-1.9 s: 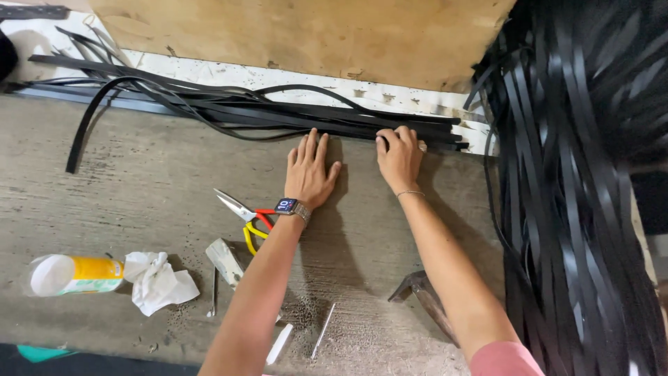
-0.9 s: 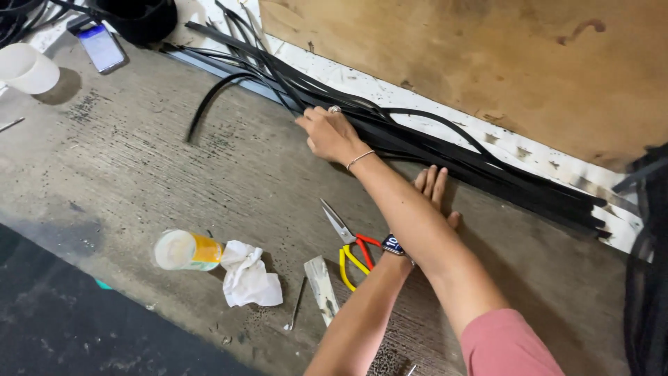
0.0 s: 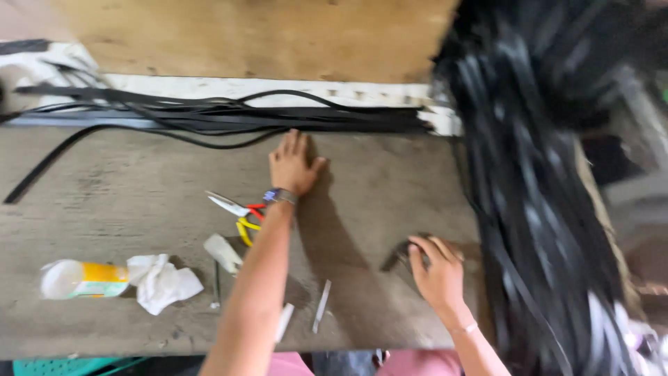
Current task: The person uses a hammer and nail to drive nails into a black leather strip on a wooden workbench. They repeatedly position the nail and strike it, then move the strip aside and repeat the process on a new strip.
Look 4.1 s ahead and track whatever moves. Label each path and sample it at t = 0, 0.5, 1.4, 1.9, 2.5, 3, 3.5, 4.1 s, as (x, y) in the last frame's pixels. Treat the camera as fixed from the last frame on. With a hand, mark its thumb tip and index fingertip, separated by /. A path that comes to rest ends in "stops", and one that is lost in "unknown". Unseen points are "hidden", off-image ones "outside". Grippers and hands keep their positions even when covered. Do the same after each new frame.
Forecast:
nail-like silver punch: (322, 306) (322, 306) (322, 306) (322, 306) (322, 306) (310, 286) (331, 292) (339, 295)
black leather strip: hidden hidden (445, 231) (338, 179) stops
left hand: (324, 160)/(306, 135) (485, 291)/(493, 291) (417, 365)/(413, 367) (357, 354)/(368, 356) (321, 311)/(310, 307) (312, 298)/(303, 300) (331, 293)/(335, 283) (338, 294)/(342, 296)
right hand: (413, 248)/(408, 240) (529, 311)/(545, 301) (424, 286)/(415, 288) (349, 231)/(346, 215) (352, 331)/(351, 293) (351, 339)/(350, 293) (350, 339)/(349, 292) (349, 332)/(350, 291)

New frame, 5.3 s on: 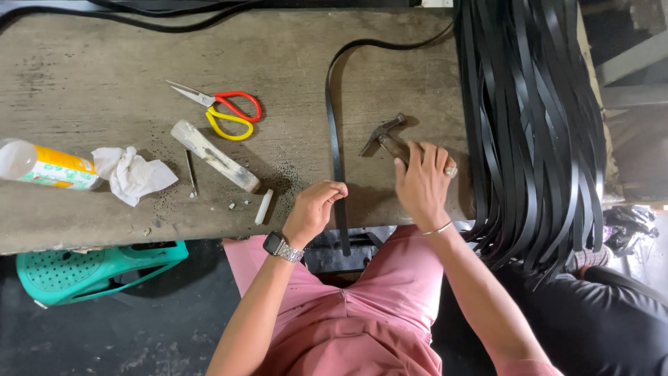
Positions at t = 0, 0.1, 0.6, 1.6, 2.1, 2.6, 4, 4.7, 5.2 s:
wooden-handled hammer: (396, 148) (397, 148) (375, 191) (405, 153) (405, 153) (405, 153) (371, 185) (406, 152) (402, 156)
nail-like silver punch: (342, 189) (343, 191) (345, 191) (345, 191) (320, 177) (330, 177) (341, 185) (341, 186) (322, 172)
left hand: (341, 191)/(348, 194) (342, 191)/(349, 192) (338, 190)/(347, 196) (345, 191)/(347, 192) (318, 174)/(324, 174) (331, 177)/(336, 180) (343, 189)/(340, 192) (343, 187)/(343, 188) (323, 174)/(329, 178)
right hand: (397, 161)/(406, 147) (399, 159)/(412, 152) (380, 213)/(393, 211) (364, 191)/(360, 171) (337, 210)/(342, 185) (337, 211)/(342, 186) (373, 204)/(383, 189) (408, 167)/(416, 149) (342, 200)/(345, 182)

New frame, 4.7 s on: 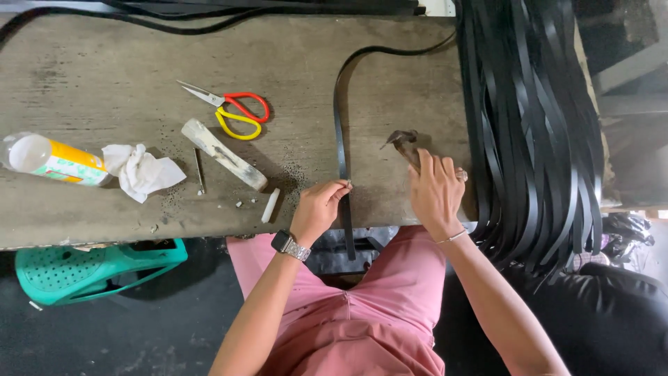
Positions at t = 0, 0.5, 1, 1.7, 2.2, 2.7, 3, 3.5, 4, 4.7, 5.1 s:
wooden-handled hammer: (411, 155) (407, 158) (407, 158) (407, 158) (400, 164) (408, 180) (399, 165) (410, 153) stops
nail-like silver punch: (348, 186) (330, 172) (335, 175) (339, 176) (347, 184) (348, 183) (349, 184) (346, 181) (333, 172) (338, 174) (341, 176)
left hand: (349, 187)/(349, 189) (330, 175)/(336, 178) (336, 175)/(341, 179) (340, 178)/(344, 182) (341, 186)/(349, 186) (344, 185)/(351, 184) (340, 185)/(350, 185) (340, 184)/(346, 185) (334, 174)/(340, 177) (337, 176)/(344, 177) (338, 178)/(346, 181)
right hand: (412, 170)/(421, 152) (348, 201)/(350, 183) (347, 207)/(352, 189) (360, 194)/(364, 182) (397, 182)/(408, 183) (387, 199)/(403, 202) (397, 181)/(407, 176) (349, 200)/(352, 182) (347, 210)/(349, 184) (346, 210)/(351, 186) (379, 184)/(386, 165)

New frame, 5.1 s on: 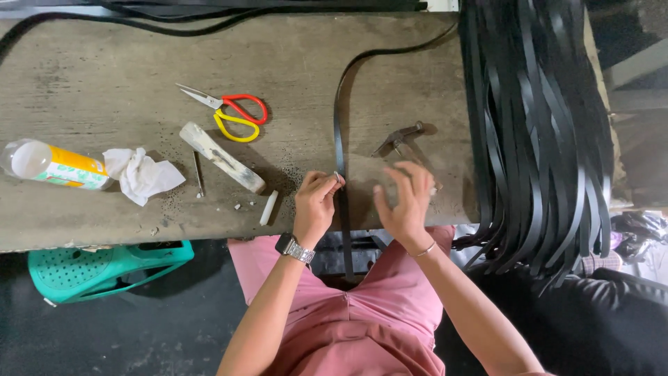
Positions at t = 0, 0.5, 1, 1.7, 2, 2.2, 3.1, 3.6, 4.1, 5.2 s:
wooden-handled hammer: (410, 154) (394, 159) (404, 177) (382, 182) (390, 183) (395, 170) (409, 151) stops
nail-like silver punch: (339, 179) (344, 184) (347, 183) (348, 183) (348, 183) (347, 184) (324, 173) (327, 175) (335, 178) (341, 184)
black leather strip: (343, 78) (343, 78) (343, 78) (343, 78) (343, 78) (343, 78) (337, 87) (337, 91) (336, 94) (336, 100)
left hand: (337, 181)/(344, 183) (337, 182)/(346, 186) (336, 184)/(346, 186) (335, 186)/(349, 184) (336, 185)/(348, 187) (336, 185)/(348, 186) (324, 175)/(330, 173) (329, 177)/(334, 176) (333, 180)/(340, 182) (337, 185)/(347, 191)
right hand: (378, 186)/(385, 167) (395, 183)/(408, 191) (388, 199)/(404, 205) (390, 202)/(401, 205) (390, 204)/(403, 211) (398, 190)/(408, 193) (341, 209)/(345, 188) (344, 212)/(349, 187) (343, 216)/(348, 186) (404, 172)/(417, 152)

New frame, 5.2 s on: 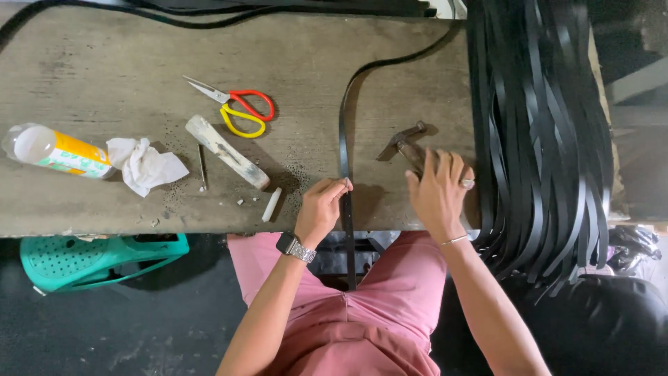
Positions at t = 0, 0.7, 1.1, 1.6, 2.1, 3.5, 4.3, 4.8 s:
wooden-handled hammer: (411, 155) (380, 187) (389, 182) (416, 154) (416, 154) (417, 156) (380, 192) (413, 155)
nail-like silver punch: (347, 184) (352, 186) (352, 188) (352, 184) (328, 172) (348, 187) stops
left hand: (342, 186)/(351, 191) (342, 188)/(354, 190) (341, 188)/(353, 191) (347, 188)/(353, 190) (328, 174)/(333, 172) (346, 189)/(352, 191) stops
right hand: (408, 175)/(422, 155) (390, 209)/(405, 214) (396, 201)/(407, 207) (369, 194)/(371, 171) (347, 214)/(352, 192) (414, 170)/(425, 170) (382, 209)/(393, 207) (397, 181)/(401, 161)

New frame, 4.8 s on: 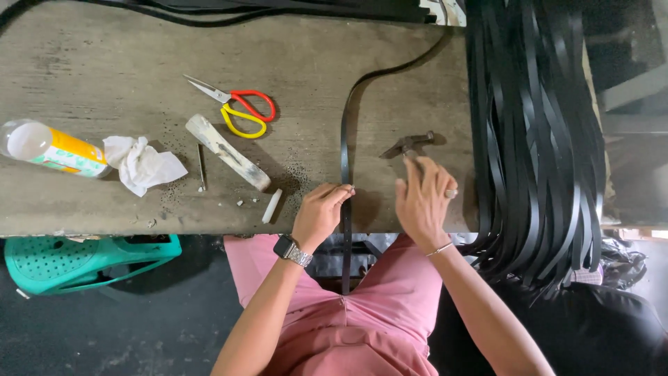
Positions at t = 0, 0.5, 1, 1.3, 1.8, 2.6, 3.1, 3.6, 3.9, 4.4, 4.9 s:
wooden-handled hammer: (413, 158) (417, 164) (417, 164) (417, 164) (417, 164) (398, 182) (386, 189) (411, 162) stops
nail-like silver punch: (351, 189) (327, 174) (337, 179) (340, 181) (342, 183) (348, 190) (350, 189) (349, 187) (348, 188) (335, 176) (345, 183)
black leather strip: (345, 109) (347, 112) (351, 113) (347, 115) (346, 117) (346, 117) (346, 117) (346, 117) (346, 117) (342, 120) (343, 123)
left hand: (349, 192)/(354, 189) (328, 175)/(333, 176) (340, 183)/(345, 185) (343, 185)/(348, 188) (345, 186)/(349, 191) (348, 192)/(347, 194) (349, 192)/(348, 193) (348, 191)/(350, 191) (346, 191)/(351, 193) (337, 178)/(342, 181) (340, 184)/(348, 187)
right hand: (397, 183)/(401, 164) (347, 205)/(349, 194) (346, 216)/(352, 192) (346, 216)/(350, 193) (348, 218)/(349, 192) (396, 197)/(407, 206) (388, 209)/(400, 208) (414, 178)/(420, 161) (352, 203)/(355, 185) (349, 210)/(351, 194) (376, 191)/(385, 170)

